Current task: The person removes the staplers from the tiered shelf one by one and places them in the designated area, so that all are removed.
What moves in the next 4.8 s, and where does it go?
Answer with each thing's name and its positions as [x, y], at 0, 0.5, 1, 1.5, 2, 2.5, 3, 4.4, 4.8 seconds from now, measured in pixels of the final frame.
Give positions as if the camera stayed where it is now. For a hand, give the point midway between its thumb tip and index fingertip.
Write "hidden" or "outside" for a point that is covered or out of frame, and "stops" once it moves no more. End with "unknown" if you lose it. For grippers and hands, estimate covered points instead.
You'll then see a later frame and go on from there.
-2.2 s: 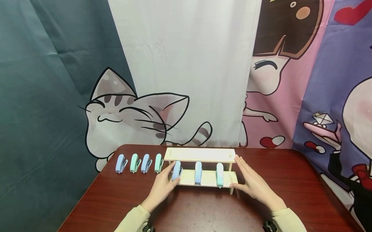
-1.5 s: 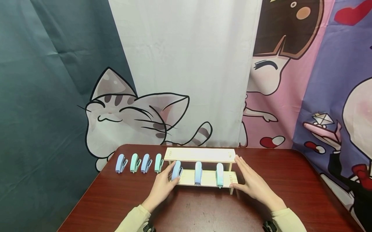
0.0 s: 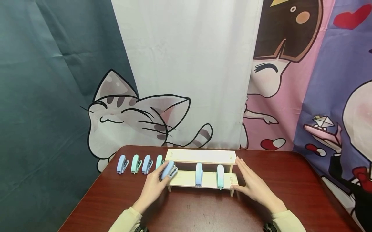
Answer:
light blue stapler: [169, 171] [148, 165] [128, 164] [106, 170] [100, 178] [99, 185] stops
left hand: [167, 169] [147, 166] [125, 164] [101, 170] [94, 176] [93, 182] [95, 182] [96, 175] [110, 168]

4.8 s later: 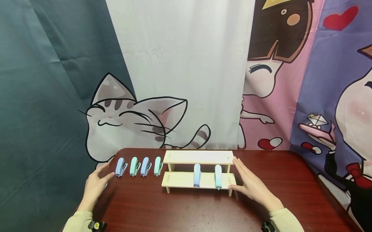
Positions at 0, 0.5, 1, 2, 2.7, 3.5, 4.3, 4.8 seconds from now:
light blue stapler: [196, 175] [196, 175] [196, 175] [196, 175] [198, 173] [196, 175] [179, 172] [162, 168]
left hand: [109, 170] [133, 165] [159, 167] [193, 172] [199, 172] [196, 174] [178, 170] [159, 167]

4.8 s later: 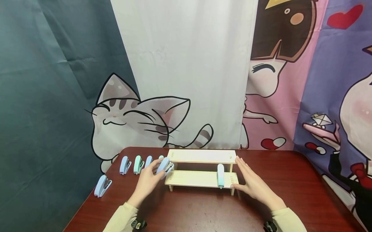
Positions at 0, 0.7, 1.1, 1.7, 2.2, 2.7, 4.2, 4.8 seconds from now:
light blue stapler: [164, 166] [137, 168] [127, 171] [124, 177] [126, 181] stops
left hand: [162, 165] [134, 167] [124, 170] [121, 175] [123, 179] [123, 180] [123, 180] [120, 171]

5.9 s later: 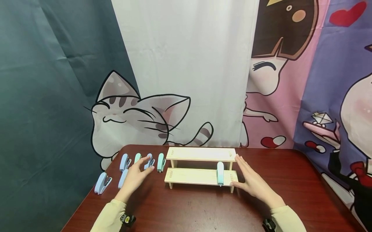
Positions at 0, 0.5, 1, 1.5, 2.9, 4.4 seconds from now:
left hand: [151, 163] [169, 164] [182, 166] [195, 167] [217, 168] [221, 173]

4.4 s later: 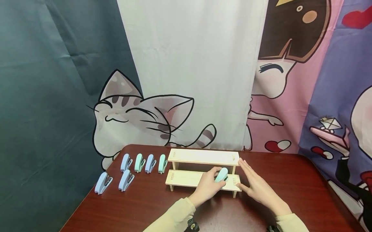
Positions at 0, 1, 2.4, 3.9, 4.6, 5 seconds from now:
mint green stapler: [221, 176] [204, 171] [143, 159] [143, 175] [143, 178] [143, 179]
left hand: [224, 177] [205, 169] [143, 158] [142, 172] [143, 176] [143, 175]

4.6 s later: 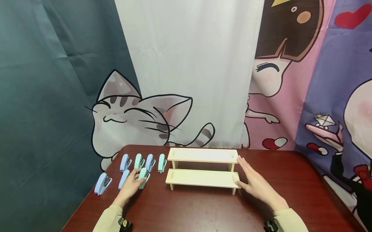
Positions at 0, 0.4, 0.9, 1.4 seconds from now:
left hand: [142, 175] [142, 175] [143, 172] [138, 146]
right hand: [236, 172] [236, 172] [237, 172] [252, 154]

